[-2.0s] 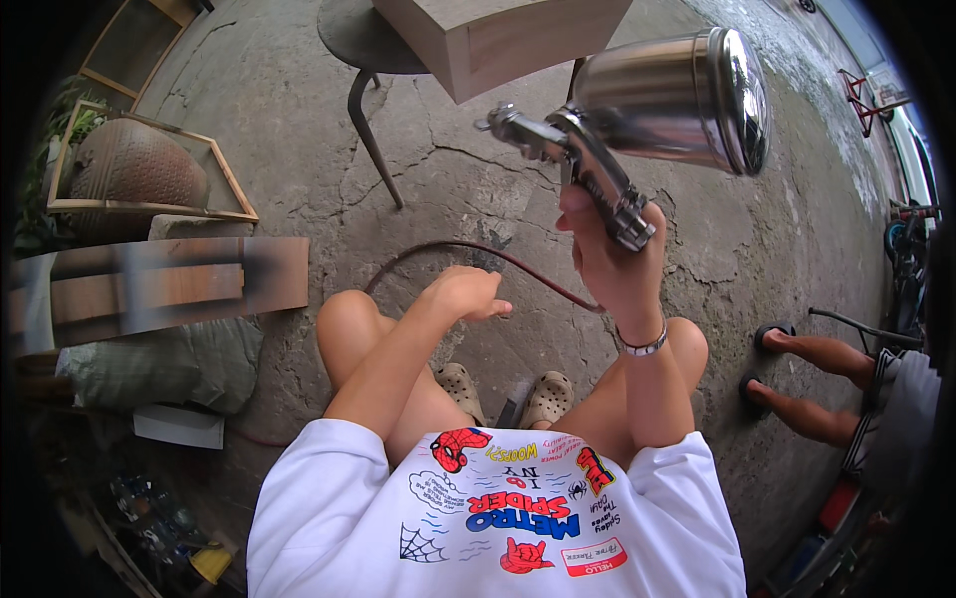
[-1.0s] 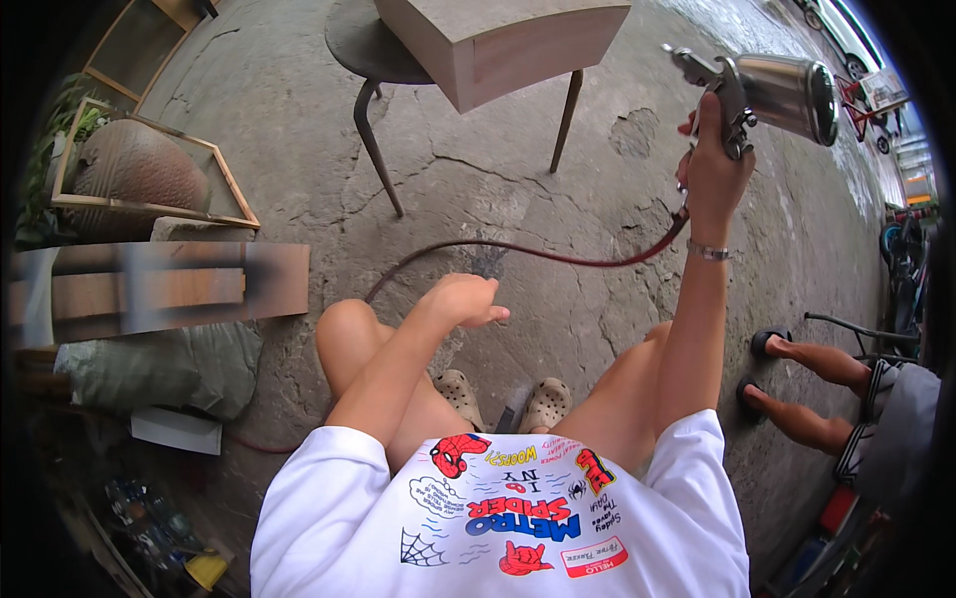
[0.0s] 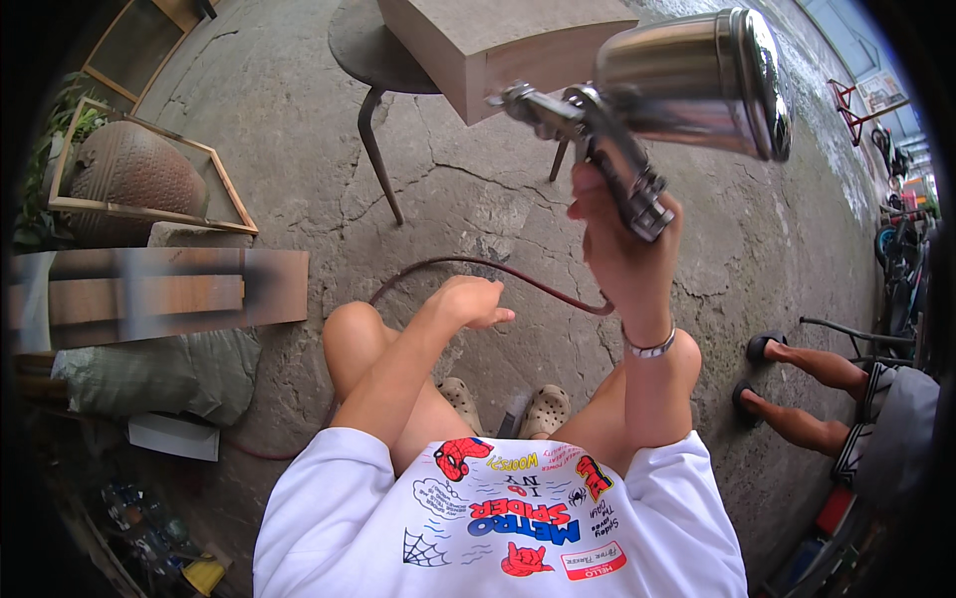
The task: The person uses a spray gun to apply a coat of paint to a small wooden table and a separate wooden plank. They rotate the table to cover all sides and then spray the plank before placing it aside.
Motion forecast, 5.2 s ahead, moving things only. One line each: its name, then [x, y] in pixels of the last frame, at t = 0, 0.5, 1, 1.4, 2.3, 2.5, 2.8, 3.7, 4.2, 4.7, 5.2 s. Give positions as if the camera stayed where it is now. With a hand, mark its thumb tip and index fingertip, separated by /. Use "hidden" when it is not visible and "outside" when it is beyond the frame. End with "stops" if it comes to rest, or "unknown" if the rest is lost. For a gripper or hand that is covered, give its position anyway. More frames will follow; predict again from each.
metal spray gun with paint cup and hose: [645, 112] [714, 77] [758, 97] [686, 201] [726, 233] [733, 238] [734, 234] [697, 195] [694, 199] [687, 192] [695, 198]
round dark stool with metal legs: [394, 48] [394, 48] [394, 48] [394, 48] [396, 59] [402, 62] [441, 77] [458, 53] stops
pale wooden box: [502, 42] [502, 42] [502, 42] [502, 42] [488, 18] [497, 11] [526, 11] [565, 5] stops
left hand: [510, 317]/[489, 296] [510, 317]/[486, 298] [507, 315]/[483, 294] [397, 167]/[392, 170] [358, 71]/[374, 82] [381, 81]/[400, 88] [439, 102]/[456, 106] [521, 328]/[508, 297] [510, 310]/[497, 281] [507, 313]/[491, 287] [507, 310]/[489, 288]
right hand: [566, 176]/[571, 181] [661, 91]/[650, 125] [700, 97]/[686, 117] [652, 209]/[640, 226] [695, 240]/[677, 245] [702, 244]/[683, 247] [703, 241]/[685, 246] [664, 205]/[651, 220] [661, 208]/[648, 226] stops

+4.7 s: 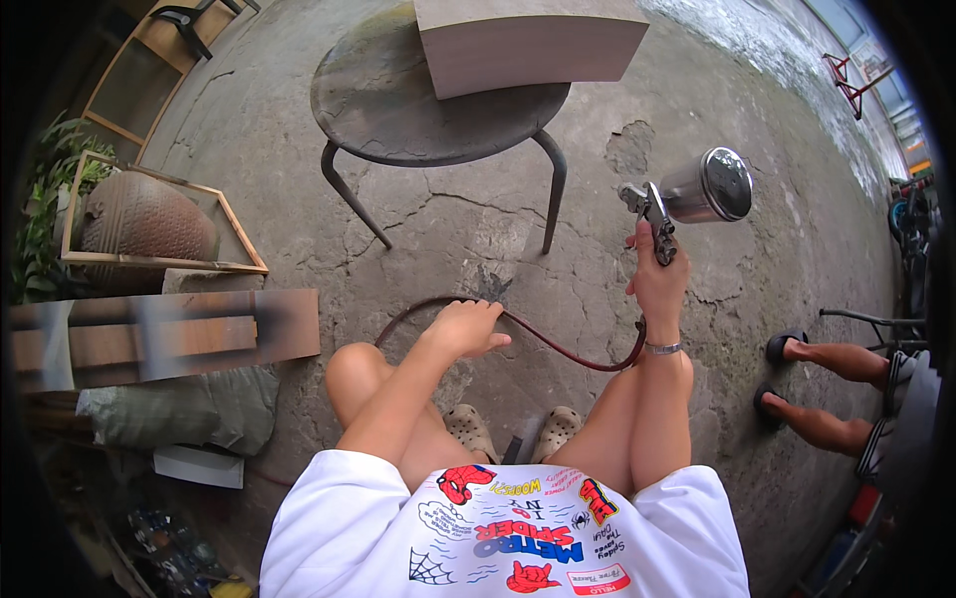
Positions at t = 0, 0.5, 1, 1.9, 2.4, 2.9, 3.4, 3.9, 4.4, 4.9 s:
metal spray gun with paint cup and hose: [678, 202] [688, 207] [682, 205] [640, 359] hidden hidden hidden hidden hidden hidden
left hand: [507, 341]/[491, 315] [507, 338]/[489, 316] [503, 339]/[488, 315] [517, 532]/[506, 532] unknown
right hand: [642, 220]/[637, 243] [648, 223]/[641, 244] [643, 225]/[636, 247] [576, 414]/[584, 401] unknown

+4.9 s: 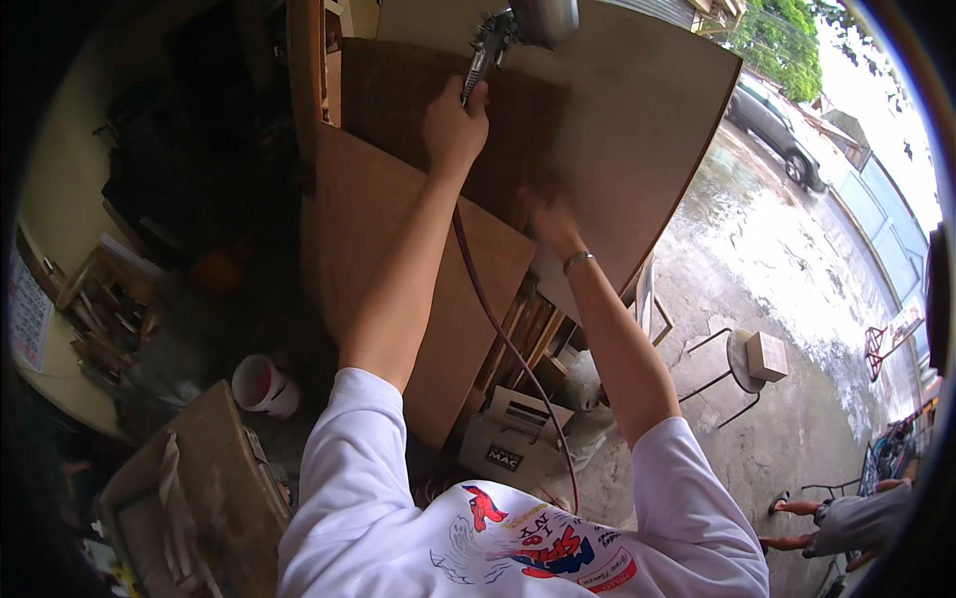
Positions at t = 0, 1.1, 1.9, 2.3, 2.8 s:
metal spray gun with paint cup and hose: [508, 33] [507, 55] stops
left hand: [489, 82]/[481, 89] [491, 112]/[479, 114] [489, 96]/[472, 108] [486, 91]/[463, 104] [495, 84]/[473, 104]
right hand: [523, 188]/[543, 175] [521, 233]/[536, 217] [556, 276]/[559, 269] [564, 280]/[565, 275] [577, 302]/[577, 298]

